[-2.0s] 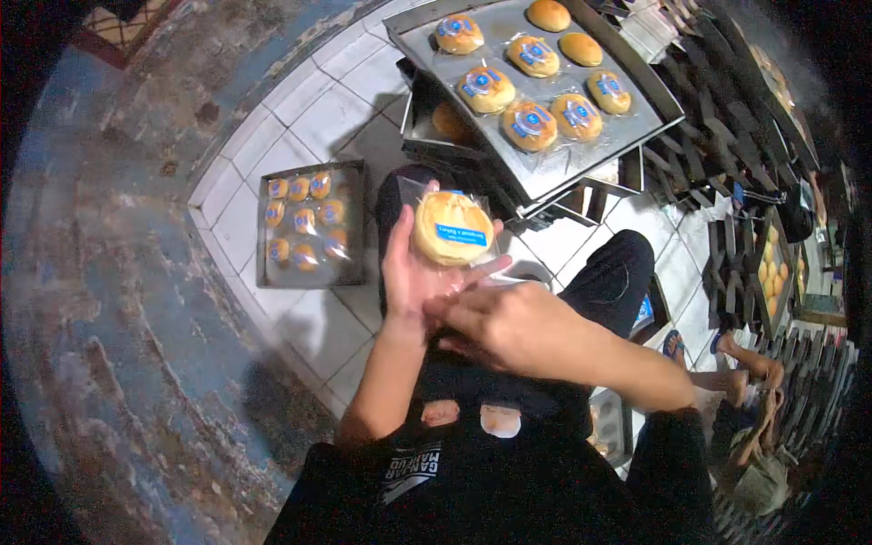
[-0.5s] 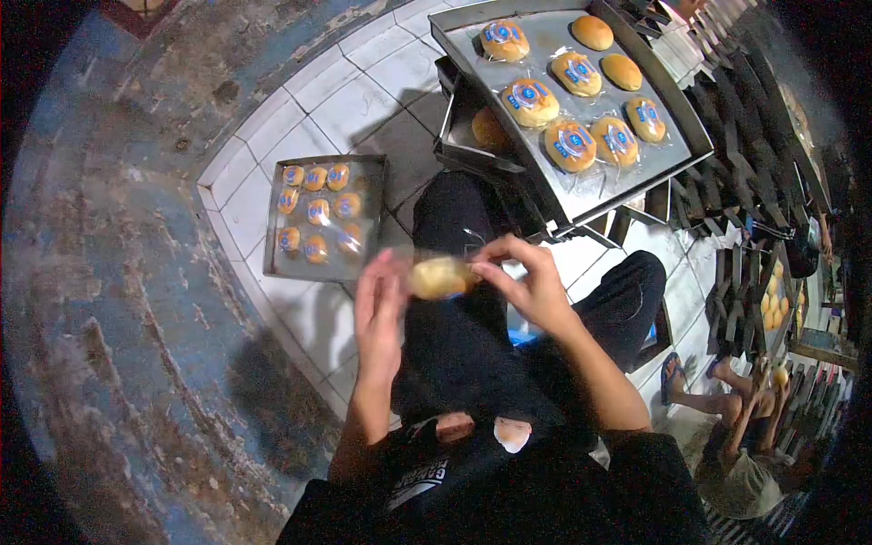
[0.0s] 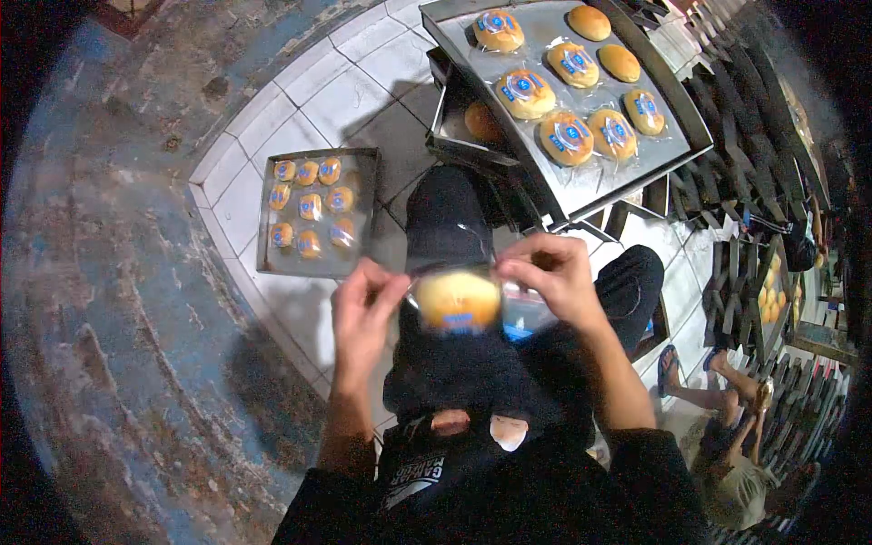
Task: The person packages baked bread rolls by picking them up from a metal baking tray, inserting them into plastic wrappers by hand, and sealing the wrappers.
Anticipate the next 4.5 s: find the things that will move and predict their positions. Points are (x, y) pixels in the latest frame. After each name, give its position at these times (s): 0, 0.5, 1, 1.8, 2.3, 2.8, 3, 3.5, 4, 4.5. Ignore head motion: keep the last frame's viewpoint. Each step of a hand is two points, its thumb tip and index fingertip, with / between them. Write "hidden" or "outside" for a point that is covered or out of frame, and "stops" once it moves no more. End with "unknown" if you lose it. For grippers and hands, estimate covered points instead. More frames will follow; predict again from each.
wrapped bread roll: (456, 301) (453, 302) (464, 330) hidden hidden (551, 13) stops
golden bread roll: (619, 63) (619, 63) (619, 63) (619, 63) (619, 63) (619, 63) (619, 63) (617, 62) (607, 167) (605, 259)
clear plastic wrapper with blue label: hidden hidden hidden hidden (523, 310) (535, 294) (507, 265) (475, 240) (477, 228) (478, 269)
left hand: (406, 281)/(394, 287) (420, 324)/(413, 336) (424, 311)/(408, 298) (414, 301)/(409, 311) (476, 307)/(481, 315) (516, 302)/(525, 301) (489, 276)/(492, 274) (450, 254)/(445, 244) (454, 247)/(453, 238) (463, 289)/(460, 278)
right hand: (501, 267)/(498, 261) (494, 311)/(497, 309) (506, 319)/(479, 317) (590, 238)/(580, 237) (528, 328)/(535, 329) (621, 279)/(646, 281) (615, 241)/(640, 239) (619, 53)/(638, 68) (636, 144)/(596, 115) (622, 287)/(613, 201)

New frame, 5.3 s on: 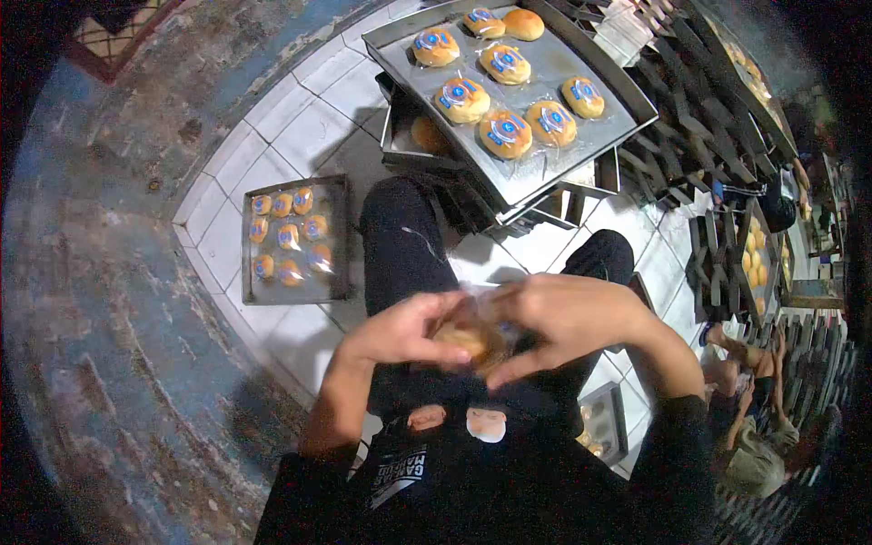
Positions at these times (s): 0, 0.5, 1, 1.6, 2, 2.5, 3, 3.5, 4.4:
golden bread roll: (470, 337) (426, 244) (395, 232) (393, 276) (411, 282) (415, 297) (429, 333) (587, 42) (559, 50)
clear plastic wrapper with blue label: (474, 331) (423, 251) (396, 244) (388, 273) (406, 276) (412, 294) (426, 328) (586, 39) hidden
left hand: (465, 365)/(483, 328) (374, 228)/(410, 204) (351, 224)/(372, 191) (357, 292)/(347, 269) (380, 278)/(376, 274) (382, 323)/(378, 330) (388, 325)/(378, 315) (393, 318)/(377, 306) (423, 299)/(410, 280)
right hand: (500, 378)/(489, 336) (441, 350)/(417, 324) (418, 363)/(418, 344) (421, 264)/(424, 255) (430, 260)/(431, 255) (454, 298)/(455, 296) (455, 316)/(440, 310) (598, 50)/(610, 47) (501, 321)/(507, 323)

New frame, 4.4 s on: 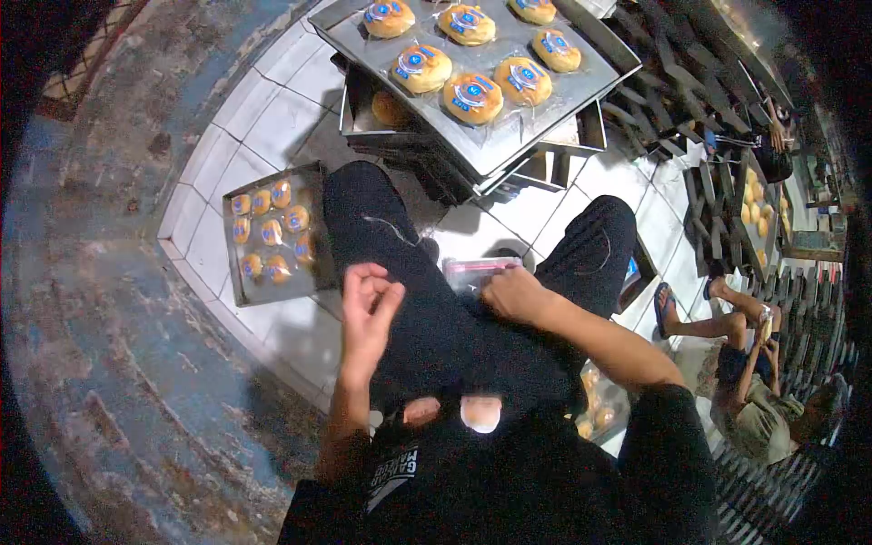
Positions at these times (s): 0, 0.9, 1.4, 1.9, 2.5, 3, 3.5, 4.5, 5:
golden bread roll: outside outside outside (485, 88) (456, 290) (442, 313) (382, 229) (367, 272) (385, 270)
clear plastic wrapper with blue label: (477, 277) (394, 205) (369, 207) (388, 202) (437, 330) (449, 324) (384, 239) (367, 269) (385, 268)
left hand: (399, 288)/(383, 270) (370, 232)/(372, 230) (345, 232)/(343, 232) (365, 230)/(369, 229) (443, 350)/(454, 297) (464, 346)/(465, 272) (326, 218)/(368, 181) (332, 289)/(322, 265) (350, 266)/(343, 259)
right hand: (491, 297)/(499, 298) (491, 56)/(497, 47) outside (504, 65)/(482, 50) (485, 332)/(454, 246) (484, 341)/(473, 307) (422, 346)/(409, 328) (395, 258)/(395, 245) (414, 247)/(413, 239)

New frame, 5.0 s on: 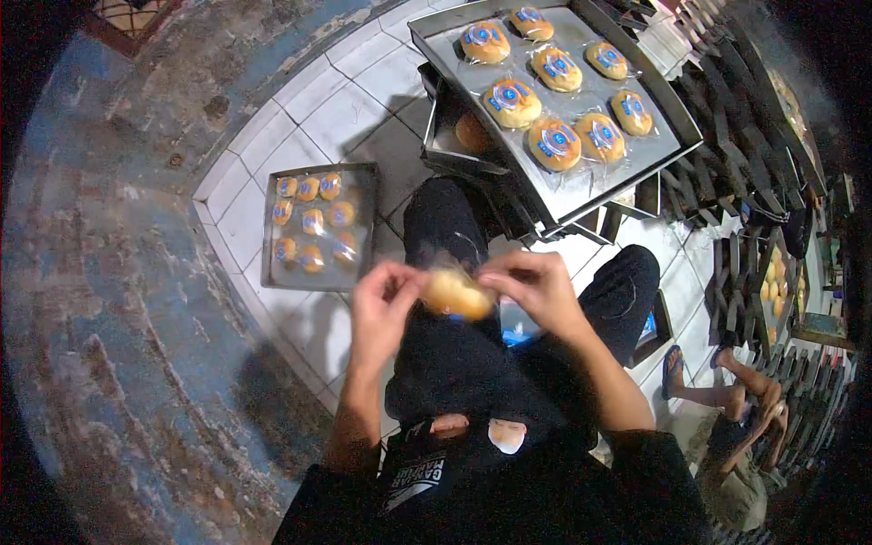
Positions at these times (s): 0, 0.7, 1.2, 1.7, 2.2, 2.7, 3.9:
wrapped bread roll: (531, 25) (531, 25) (531, 25) (531, 25) (405, 48) (210, 201) (300, 184)
golden bread roll: (606, 60) (606, 60) (606, 60) (606, 60) (497, 62) (250, 177) (337, 186)
golden bread roll: (456, 294) (461, 310) (555, 194) (607, 14) (425, 15) (217, 166) (318, 165)
metal baking tray: (557, 99) (557, 99) (557, 99) (559, 92) (432, 145) (257, 225) (305, 232)
clear plastic wrapper with blue label: (456, 292) (461, 311) (551, 197) hidden hidden hidden hidden
left hand: (420, 281)/(412, 274) (424, 335)/(419, 341) (436, 293)/(429, 281) (553, 189)/(547, 193) (369, 313)/(369, 316) (282, 337)/(282, 331) (299, 314)/(282, 315)
right hand: (492, 280)/(490, 271) (494, 319)/(495, 310) (589, 227)/(586, 189) (694, 71)/(680, 56) (761, 280)/(757, 261) (731, 256)/(720, 234) (712, 366)/(730, 343)

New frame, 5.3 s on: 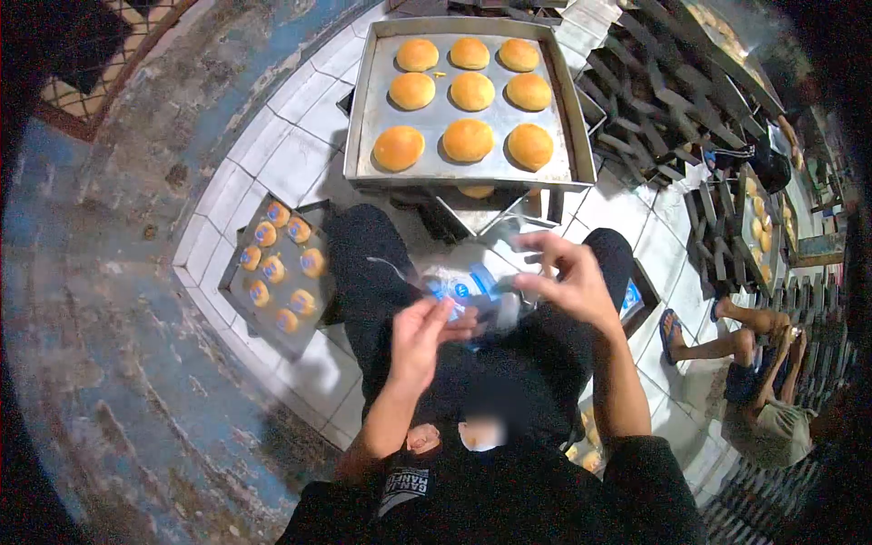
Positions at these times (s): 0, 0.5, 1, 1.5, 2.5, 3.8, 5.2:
golden bread roll: (530, 146) (528, 146) (502, 210) (522, 248) (470, 262) (369, 307) (418, 340)
clear plastic wrapper with blue label: (463, 289) (411, 245) (415, 260) (417, 268) (458, 275) (358, 306) (413, 338)
left hand: (447, 303)/(460, 301) (383, 276)/(386, 274) (391, 281)/(397, 281) (393, 285)/(391, 287) (445, 299)/(433, 260) (328, 315)/(315, 295) (380, 340)/(365, 330)
right hand: (518, 277)/(550, 281) (527, 132)/(551, 131) (512, 207)/(498, 171) (525, 266)/(522, 203) (489, 289)/(475, 277) (388, 297)/(388, 288) (443, 333)/(426, 336)

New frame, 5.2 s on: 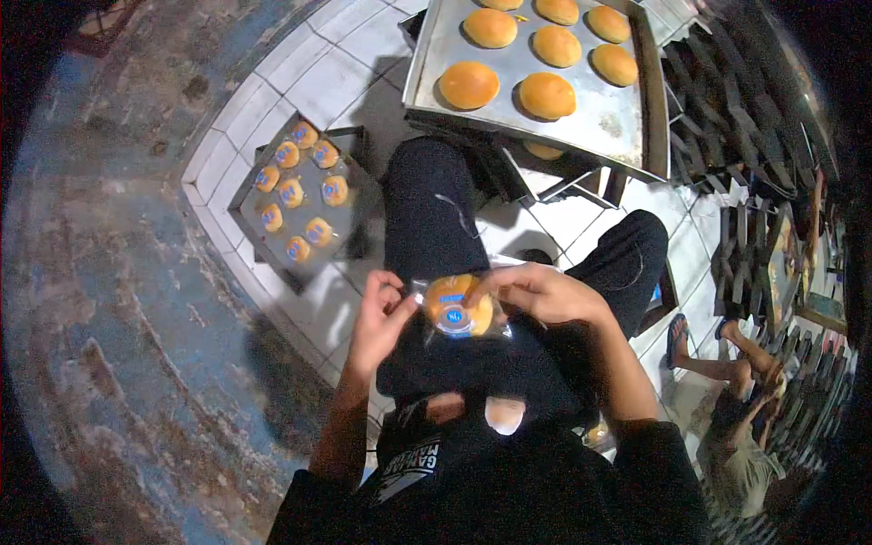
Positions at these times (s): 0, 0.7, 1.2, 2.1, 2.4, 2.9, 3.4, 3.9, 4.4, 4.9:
golden bread roll: (458, 305) (634, 130) stops
golden bread roll: (546, 95) (546, 95) (546, 95) (543, 95) (562, 138) (526, 293) (512, 326) (457, 226) (455, 222) (394, 250)
clear plastic wrapper with blue label: hidden (518, 287) (528, 287) (451, 232) (438, 223) (505, 346) (515, 329) (458, 244) (457, 237) (392, 254)
left hand: (416, 298)/(400, 284) (392, 269)/(403, 290) (484, 300)/(462, 256) (424, 259)/(422, 247) (414, 247)/(410, 238) (488, 338)/(498, 277) (516, 360)/(529, 265) (393, 211)/(437, 168) (409, 212)/(429, 165) (346, 271)/(395, 222)
right hand: (497, 308)/(476, 307) (548, 285)/(551, 282) (555, 295)/(557, 290) (547, 82)/(570, 81) (589, 117)/(568, 102) (553, 336)/(550, 258) (549, 351)/(532, 326) (540, 455)/(551, 435) (472, 350)/(464, 337) (444, 294)/(443, 274)

